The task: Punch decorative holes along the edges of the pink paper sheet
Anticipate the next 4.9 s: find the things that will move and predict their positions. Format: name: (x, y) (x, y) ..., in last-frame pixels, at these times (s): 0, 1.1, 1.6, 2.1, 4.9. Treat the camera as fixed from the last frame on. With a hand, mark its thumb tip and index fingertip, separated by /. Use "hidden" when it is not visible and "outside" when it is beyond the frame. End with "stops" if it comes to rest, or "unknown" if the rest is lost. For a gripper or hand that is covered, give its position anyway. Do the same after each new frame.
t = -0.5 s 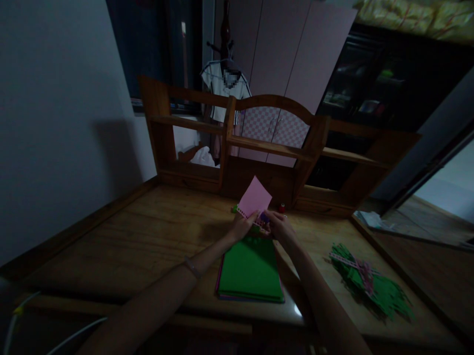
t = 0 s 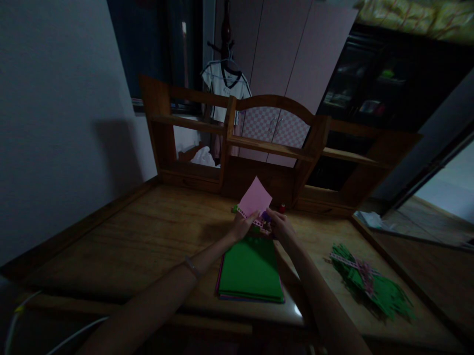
purple craft punch: (266, 217) (262, 219) (262, 221) (263, 220) (282, 209)
right hand: (268, 210)/(264, 216) (264, 215)/(263, 218) (264, 215)/(264, 219) (265, 215)/(263, 218) (280, 209)/(281, 206)

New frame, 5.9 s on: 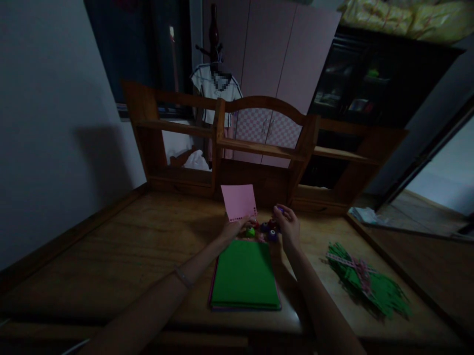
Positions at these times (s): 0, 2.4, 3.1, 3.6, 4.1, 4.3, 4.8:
purple craft punch: (280, 210) (270, 214) (264, 218) (266, 214) (268, 211) stops
right hand: (278, 211)/(279, 206) (272, 211)/(271, 212) (260, 219)/(261, 211) (266, 214)/(265, 211) (272, 211)/(270, 209) (275, 210)/(274, 207) (271, 210)/(270, 206)

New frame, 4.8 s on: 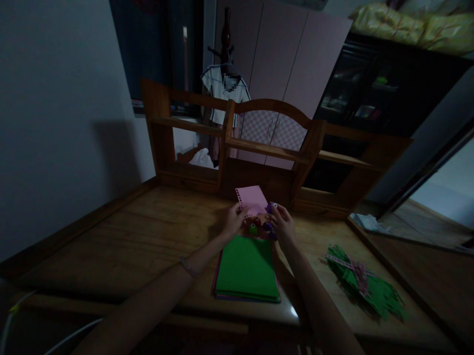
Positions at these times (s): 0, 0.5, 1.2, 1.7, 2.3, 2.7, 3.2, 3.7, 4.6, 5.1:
pink paper sheet: (252, 201) (254, 191) (260, 194) (262, 198) (264, 199) (262, 196) (263, 197) (264, 197) (265, 199) (267, 201)
purple craft punch: (271, 207) (261, 214) (257, 215) stops
left hand: (250, 206)/(250, 205) (251, 207)/(250, 205) (253, 207)/(252, 208) (254, 208)/(255, 210) (255, 209)/(256, 212) stops
right hand: (274, 208)/(273, 205) (265, 213)/(264, 209) (259, 217)/(259, 216) (260, 215)/(260, 216) stops

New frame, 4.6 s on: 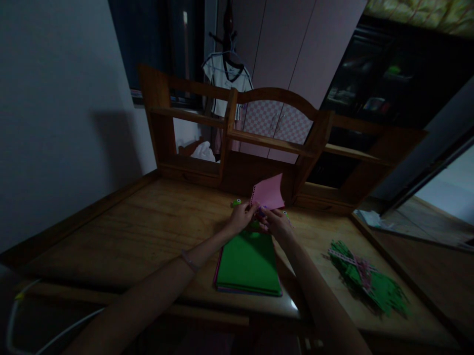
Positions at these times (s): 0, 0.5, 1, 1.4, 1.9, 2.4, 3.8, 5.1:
purple craft punch: (261, 212) (262, 212) (261, 212) (261, 212) (262, 214) (261, 211) (276, 212) (281, 213)
left hand: (259, 204)/(258, 209) (258, 204)/(260, 207) (258, 204)/(258, 210) (258, 204)/(257, 211) (260, 205)/(261, 210) (257, 204)/(257, 210) (254, 203)/(252, 213) (251, 198)/(255, 206)
right hand: (263, 210)/(263, 211) (262, 209)/(263, 214) (263, 208)/(264, 213) (263, 208)/(264, 213) (263, 209)/(266, 215) (261, 211)/(261, 212) (281, 207)/(274, 208) (271, 208)/(270, 211)

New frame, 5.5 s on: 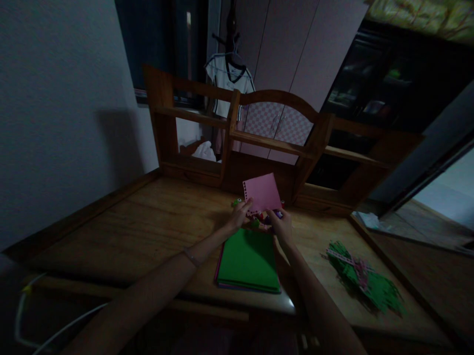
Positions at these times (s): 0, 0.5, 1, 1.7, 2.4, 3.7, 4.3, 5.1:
pink paper sheet: (262, 193) (263, 193) (262, 192) (264, 192) (268, 191) (271, 191) stops
left hand: (253, 198)/(257, 205) (263, 210)/(261, 211) (262, 210)/(260, 210) stops
right hand: (268, 209)/(267, 213) (270, 209)/(268, 211) (270, 208)/(268, 210) (273, 209)/(270, 211) (275, 209)/(272, 211) (278, 208)/(275, 211) stops

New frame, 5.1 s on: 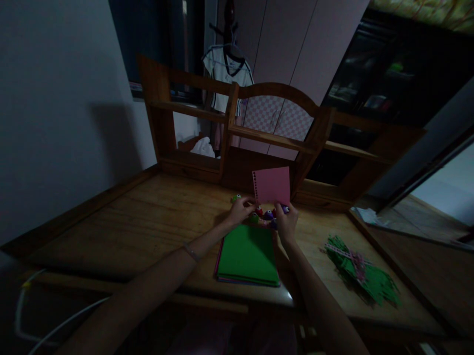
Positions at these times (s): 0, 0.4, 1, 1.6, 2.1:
pink paper sheet: (272, 186) (268, 186) (256, 192) (242, 183) (243, 184)
purple craft punch: (285, 209) (284, 209) (276, 210) (263, 214) (265, 212)
left hand: (259, 204)/(258, 203) (262, 204)/(261, 203) (263, 204)/(261, 202) (248, 191)/(250, 201) (246, 191)/(253, 203)
right hand: (278, 203)/(275, 206) (275, 203)/(273, 205) (268, 206)/(266, 208) (257, 213)/(256, 208) (258, 211)/(262, 206)

